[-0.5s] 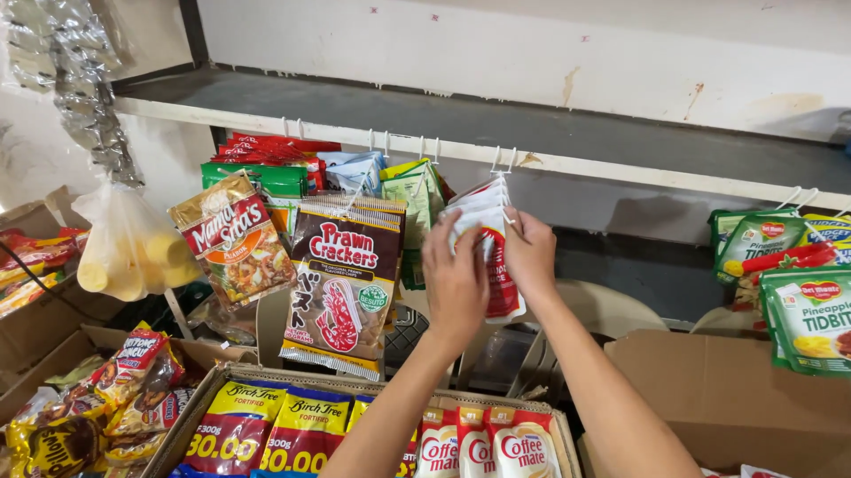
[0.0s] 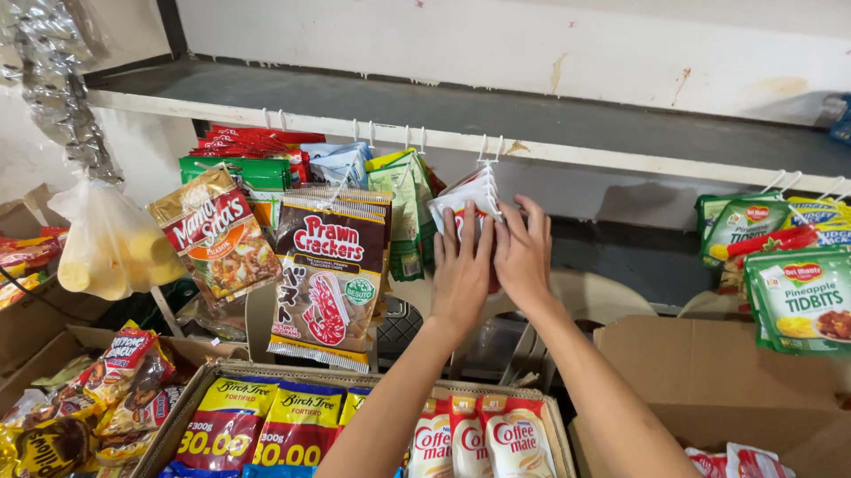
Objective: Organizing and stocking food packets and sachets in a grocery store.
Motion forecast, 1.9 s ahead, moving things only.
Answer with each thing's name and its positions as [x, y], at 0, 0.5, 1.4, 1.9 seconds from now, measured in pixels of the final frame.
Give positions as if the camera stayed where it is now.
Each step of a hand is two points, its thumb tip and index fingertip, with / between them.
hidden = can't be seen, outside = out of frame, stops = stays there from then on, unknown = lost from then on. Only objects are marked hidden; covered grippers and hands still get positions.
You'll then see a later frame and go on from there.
bunch of red and white packets: [471, 223] [474, 219] [500, 258] hidden
left hand: [484, 256]/[486, 217] [502, 271]/[488, 230] outside outside
right hand: [499, 223]/[501, 202] [545, 285]/[555, 262] outside/[784, 471] outside

